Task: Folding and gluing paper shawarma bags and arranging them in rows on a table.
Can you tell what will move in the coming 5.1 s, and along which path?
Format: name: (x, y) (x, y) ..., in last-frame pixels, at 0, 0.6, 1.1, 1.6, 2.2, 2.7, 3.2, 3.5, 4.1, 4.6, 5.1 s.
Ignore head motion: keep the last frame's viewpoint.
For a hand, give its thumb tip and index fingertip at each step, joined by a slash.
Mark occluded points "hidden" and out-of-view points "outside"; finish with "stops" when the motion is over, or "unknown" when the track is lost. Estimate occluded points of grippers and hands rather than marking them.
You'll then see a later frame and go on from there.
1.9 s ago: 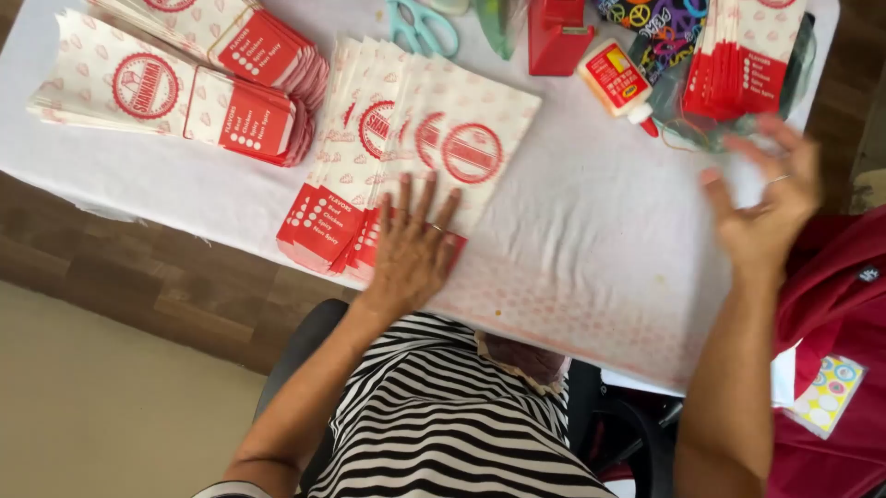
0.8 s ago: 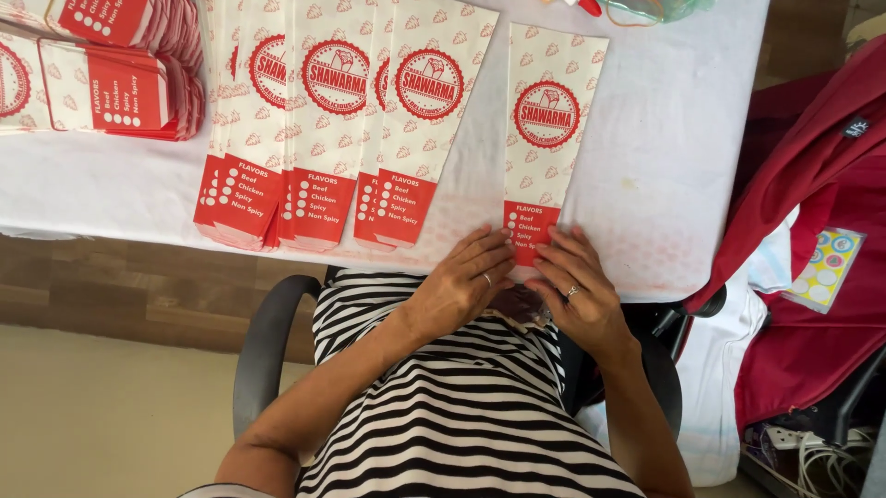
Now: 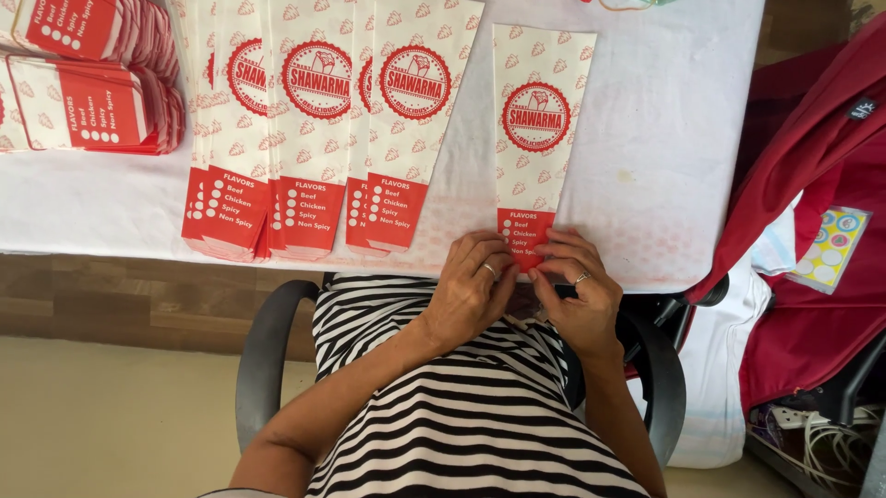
red and white shawarma paper bag: (534, 144) (541, 143) (693, 157) (704, 155) stops
red and white shawarma paper bag: (410, 113) (410, 113) (457, 117) (563, 137) (562, 146) (560, 146) (556, 146) (620, 151) (637, 153) (647, 153) (647, 153)
red and white shawarma paper bag: (361, 122) (361, 122) (361, 122) (361, 122) (361, 122) (361, 122) (361, 122) (361, 122) (361, 122) (414, 128) (507, 144)
left hand: (520, 261)/(510, 260) (507, 262)/(521, 272) (460, 209)/(477, 175) (535, 251)/(540, 240) (541, 273)/(537, 270) (541, 260)/(537, 260) (533, 264)/(556, 237) (594, 271)/(622, 243) (613, 274)/(642, 244) (417, 200)/(418, 157) (502, 285)/(500, 274)
right hand: (529, 265)/(538, 268) (520, 262)/(520, 241) (658, 267)/(664, 247) (587, 269)/(595, 254) (552, 274)/(555, 269) (548, 263)/(559, 261) (626, 263)/(636, 252) (670, 265)/(687, 250) (671, 268)/(685, 254) (635, 262)/(649, 250) (508, 282)/(514, 269)

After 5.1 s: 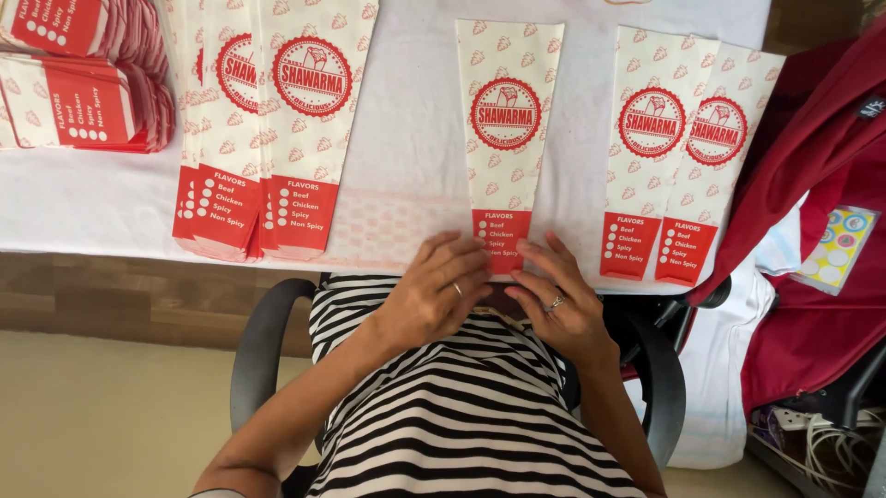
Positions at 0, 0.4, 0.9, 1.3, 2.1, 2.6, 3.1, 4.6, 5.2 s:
red and white shawarma paper bag: (505, 142) (517, 144) (517, 145) (518, 145) (590, 151) (592, 150) stops
red and white shawarma paper bag: (310, 109) (310, 109) (310, 109) (310, 109) (310, 109) (310, 109) (310, 109) (460, 131) (466, 137)
left hand: (496, 289)/(494, 278) (495, 279)/(493, 274) (496, 264)/(493, 265) (481, 263)/(497, 262) (562, 274)/(586, 247) (565, 274)/(591, 243) (568, 278)/(594, 247) (426, 256)/(439, 246) (455, 270)/(452, 267)
right hand: (503, 286)/(509, 273) (506, 280)/(510, 275) (504, 268)/(515, 268) (513, 268)/(518, 261) (619, 268)/(637, 249) (621, 270)/(639, 252) (620, 272)/(643, 253) (466, 275)/(466, 249) (470, 277)/(471, 266)

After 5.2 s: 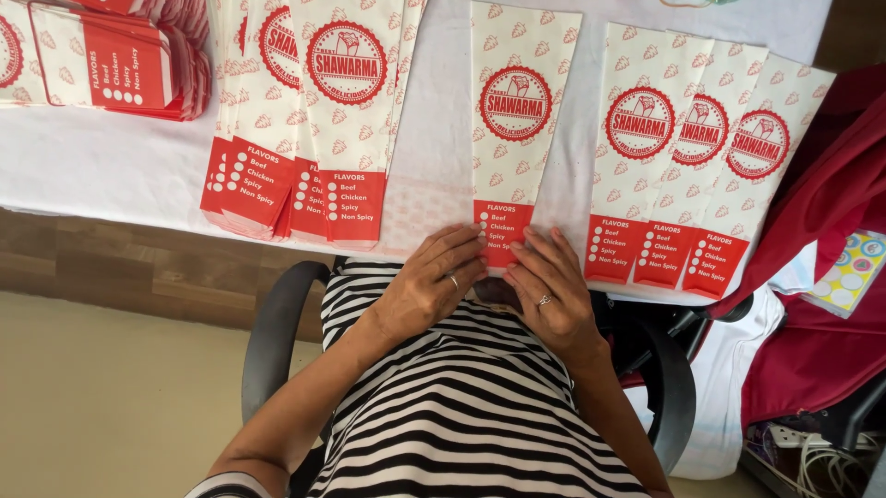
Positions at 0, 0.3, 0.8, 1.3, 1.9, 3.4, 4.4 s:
red and white shawarma paper bag: (514, 133) (514, 134) (514, 134) (569, 145) (585, 147) stops
red and white shawarma paper bag: (349, 98) (349, 98) (349, 98) (349, 98) (349, 98) (528, 126) (527, 133)
left hand: (490, 267)/(487, 264) (492, 259)/(487, 259) (480, 256)/(494, 246) (531, 268)/(551, 241) (519, 259)/(540, 234) (506, 272)/(505, 258) (496, 255)/(503, 252)
right hand: (502, 274)/(504, 264) (503, 265)/(510, 263) (513, 263)/(512, 258) (599, 274)/(613, 252) (598, 275)/(611, 256) (517, 275)/(520, 257) (523, 263)/(529, 258)

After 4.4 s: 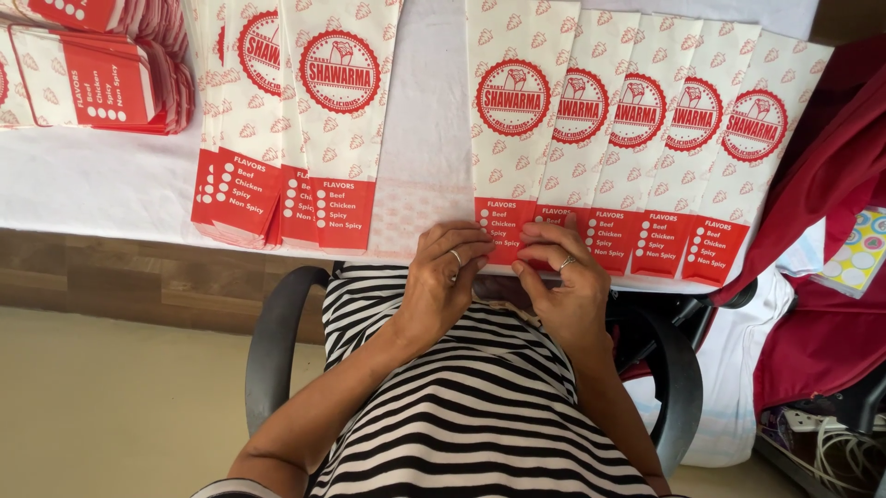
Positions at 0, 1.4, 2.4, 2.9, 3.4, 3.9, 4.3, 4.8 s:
red and white shawarma paper bag: (341, 107) (452, 120) (452, 121) (450, 125) stops
red and white shawarma paper bag: hidden hidden hidden hidden (336, 108) (385, 118) stops
red and white shawarma paper bag: hidden (323, 102) (323, 102) (317, 105) (288, 82) (266, 66) stops
left hand: (487, 253)/(493, 249) (446, 242)/(444, 226) (438, 253)/(433, 251) (339, 216)/(346, 199) (274, 180)/(267, 155) (401, 212)/(394, 196) (405, 218)/(410, 192) (381, 234)/(387, 220)
right hand: (514, 259)/(519, 254) (508, 265)/(494, 247) (452, 258)/(460, 256) (456, 259)/(447, 243) (462, 263)/(447, 243) (460, 264)/(443, 239) (458, 260)/(441, 237) (448, 262)/(430, 240)

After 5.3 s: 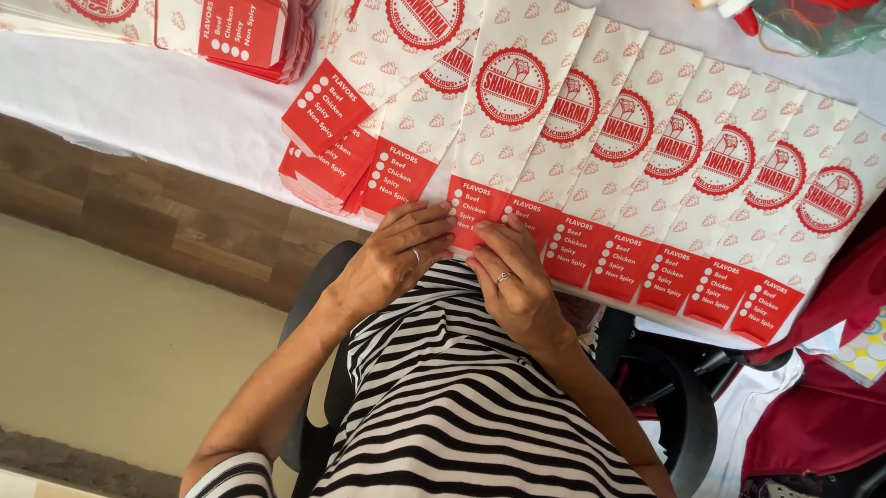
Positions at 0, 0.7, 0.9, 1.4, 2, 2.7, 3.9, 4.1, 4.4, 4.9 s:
red and white shawarma paper bag: (396, 39) (396, 39) (396, 39) (362, 27) (387, 36) (360, 16) (370, 30) stops
loose stack of shawarma paper bags: (390, 100) (390, 100) (390, 100) (386, 92) (417, 75) (395, 56) (378, 99) stops
left hand: (456, 250)/(455, 240) (439, 223)/(459, 229) (415, 189)/(412, 174) (384, 133)/(365, 92) (422, 128)/(385, 111) (345, 82)/(365, 68) (429, 191)/(434, 167) (395, 227)/(395, 216) (392, 233)/(392, 227) (390, 231)/(390, 226)
right hand: (467, 258)/(474, 248) (477, 246)/(478, 237) (475, 248)/(473, 231) (478, 251)/(476, 230) (479, 251)/(477, 228) (480, 251)/(476, 228) (471, 249)/(462, 224) (430, 249)/(426, 229) (408, 241)/(410, 230) (410, 233)/(414, 231)

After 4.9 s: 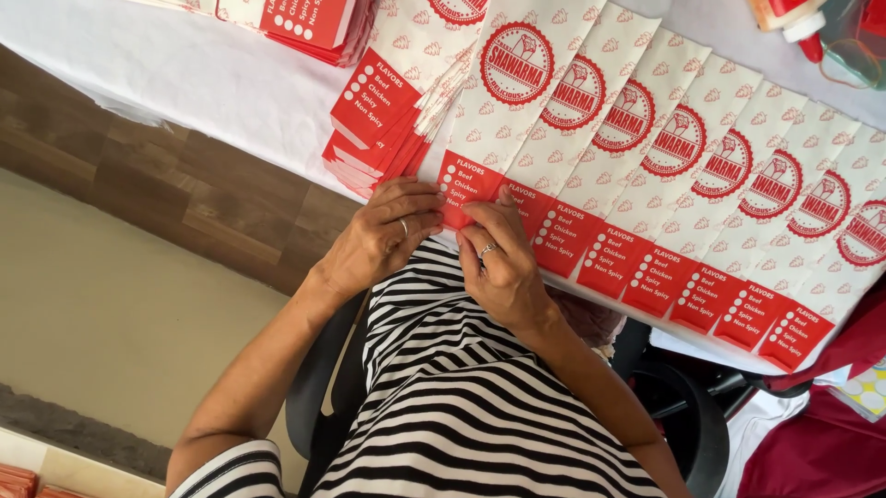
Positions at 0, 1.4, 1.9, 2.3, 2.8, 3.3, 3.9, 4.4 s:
glue bottle with red nozzle: (789, 8) (789, 8) outside (775, 7) outside outside outside outside
left hand: (443, 226)/(441, 220) (439, 210)/(460, 205) (446, 230)/(481, 219) (457, 214)/(482, 181) (481, 221)/(507, 199) (774, 336)/(796, 341) (783, 367)/(795, 347) (762, 368)/(797, 345)
right hand: (458, 229)/(462, 228) (478, 226)/(477, 218) (764, 48)/(780, 25) (737, 22)/outside outside outside outside (868, 435)/outside

